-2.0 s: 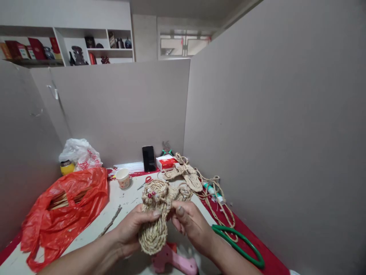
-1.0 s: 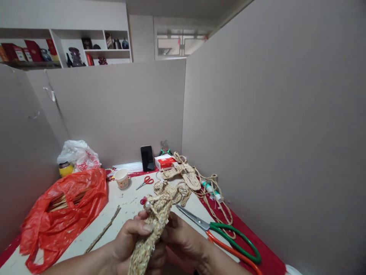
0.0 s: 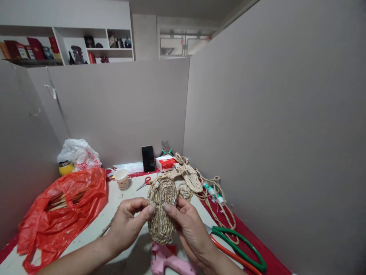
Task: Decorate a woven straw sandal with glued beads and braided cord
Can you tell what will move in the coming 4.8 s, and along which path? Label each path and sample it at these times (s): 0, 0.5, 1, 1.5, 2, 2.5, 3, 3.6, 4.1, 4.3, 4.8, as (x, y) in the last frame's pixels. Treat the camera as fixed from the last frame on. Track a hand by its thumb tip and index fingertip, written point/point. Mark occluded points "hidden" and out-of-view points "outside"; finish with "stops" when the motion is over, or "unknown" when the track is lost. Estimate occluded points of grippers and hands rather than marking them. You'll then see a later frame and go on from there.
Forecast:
woven straw sandal with red beads: (162, 209) (160, 210) (157, 217) (156, 217) (158, 212) (157, 206) (160, 218) (156, 207) (157, 209) (158, 210) (160, 214)
left hand: (155, 208)/(152, 222) (134, 188)/(136, 186) (143, 203)/(145, 203) (144, 203)/(145, 208) (134, 194)/(137, 180) (154, 203)/(156, 207) (156, 208)/(162, 210) (152, 202)/(155, 206) (154, 204)/(156, 210) (154, 206)/(157, 211) (159, 210)/(161, 214)
right hand: (165, 205)/(163, 195) (162, 210)/(162, 201) (157, 218)/(157, 210) (157, 220)/(158, 214) (160, 213)/(161, 208) (167, 205)/(165, 206) (176, 194)/(173, 192) (172, 198)/(172, 214) (165, 209)/(171, 224) (175, 199)/(171, 220) (174, 197)/(176, 221)

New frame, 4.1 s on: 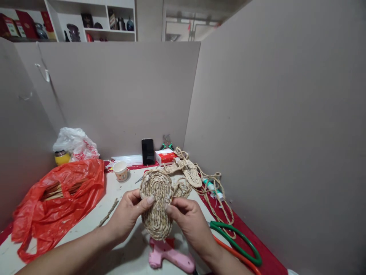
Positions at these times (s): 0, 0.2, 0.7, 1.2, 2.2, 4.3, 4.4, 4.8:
woven straw sandal with red beads: (157, 203) (158, 204) (160, 209) (153, 195) (157, 204) (130, 210) stops
left hand: (154, 199)/(156, 204) (155, 201)/(157, 206) (159, 205)/(161, 208) (151, 199)/(149, 210) (144, 196)/(145, 179) (124, 213)/(124, 226) (127, 219)/(126, 232) (133, 242)/(134, 233)
right hand: (167, 205)/(172, 220) (177, 195)/(172, 215) (176, 193)/(176, 216) (179, 190)/(177, 199) (169, 204)/(164, 202) unknown

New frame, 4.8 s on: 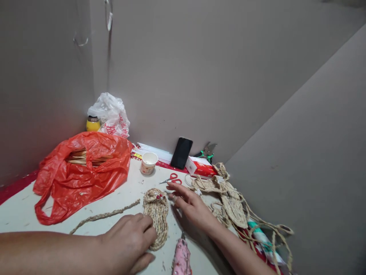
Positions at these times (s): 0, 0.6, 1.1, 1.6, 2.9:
woven straw sandal with red beads: (156, 217) (158, 221) (154, 224) (152, 233) (144, 188)
left hand: (150, 257)/(152, 245) (147, 234)/(147, 222) (140, 223)/(146, 200) (142, 222)/(149, 199) (149, 198)/(150, 189)
right hand: (172, 197)/(166, 185) (178, 199)/(172, 186) (175, 201)/(171, 183) (165, 200)/(161, 186) (147, 226)/(169, 195)

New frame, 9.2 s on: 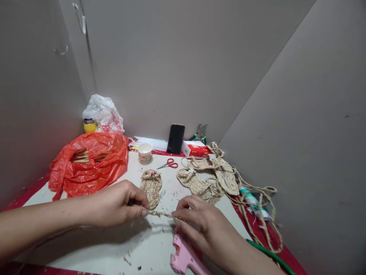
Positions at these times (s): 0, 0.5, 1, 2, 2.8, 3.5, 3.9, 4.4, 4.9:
short braided straw cord: (60, 231) (135, 205) (113, 180) (132, 168) (140, 173) stops
left hand: (148, 215)/(148, 223) (137, 202)/(146, 205) (134, 202)/(131, 210) (131, 196)/(134, 200) (140, 193)/(146, 194) (140, 191)/(144, 192) (141, 189)/(146, 193) (139, 190)/(140, 193) (139, 191)/(142, 192)
right hand: (178, 218)/(177, 228) (174, 194)/(170, 193) (165, 197)/(164, 201) (163, 198)/(163, 208) (164, 202)/(165, 210) (163, 200)/(166, 211) (164, 200)/(167, 211) (164, 201)/(165, 210) (162, 199)/(164, 209)

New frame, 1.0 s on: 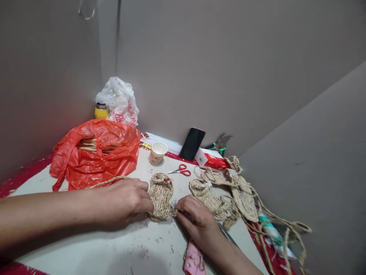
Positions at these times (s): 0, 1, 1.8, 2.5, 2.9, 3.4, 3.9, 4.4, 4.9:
short braided straw cord: (121, 178) (144, 168) (151, 175) (150, 175) (152, 172) (154, 172) (153, 175) (141, 202) (146, 172)
left hand: (145, 211)/(141, 220) (142, 202)/(145, 207) (150, 199)/(157, 201) (151, 197)/(155, 198) (152, 194)/(157, 200) (149, 195)/(150, 198) (147, 194)/(151, 197) (148, 189)/(143, 192) (155, 197)/(154, 190)
right hand: (179, 209)/(176, 214) (175, 209)/(175, 221) (175, 213)/(176, 224) (175, 211)/(178, 226) (176, 212)/(180, 226) (176, 212)/(176, 224) (174, 210)/(175, 223) (175, 212)/(173, 223) (177, 212)/(172, 219)

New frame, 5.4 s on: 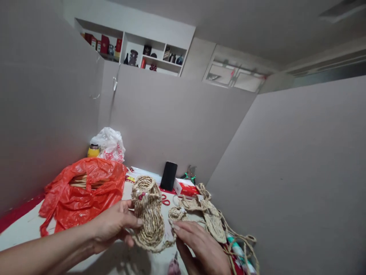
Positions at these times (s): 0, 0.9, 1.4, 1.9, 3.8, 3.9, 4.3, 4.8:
woven straw sandal with red beads: (148, 212) (158, 212) (159, 222) (162, 230) (155, 222) (155, 223) (160, 228) (166, 234)
short braided straw cord: (137, 243) (141, 262) (149, 270) outside hidden outside outside outside
left hand: (146, 224)/(147, 215) (174, 232)/(172, 213) (174, 241)/(171, 230) (172, 250)/(170, 243) (167, 239)/(164, 231) (167, 241)/(165, 231) (169, 250)/(167, 248) (175, 261)/(178, 248)
right hand: (182, 240)/(173, 232) (187, 254)/(181, 248) (176, 247)/(174, 248) (169, 252)/(172, 256) unknown

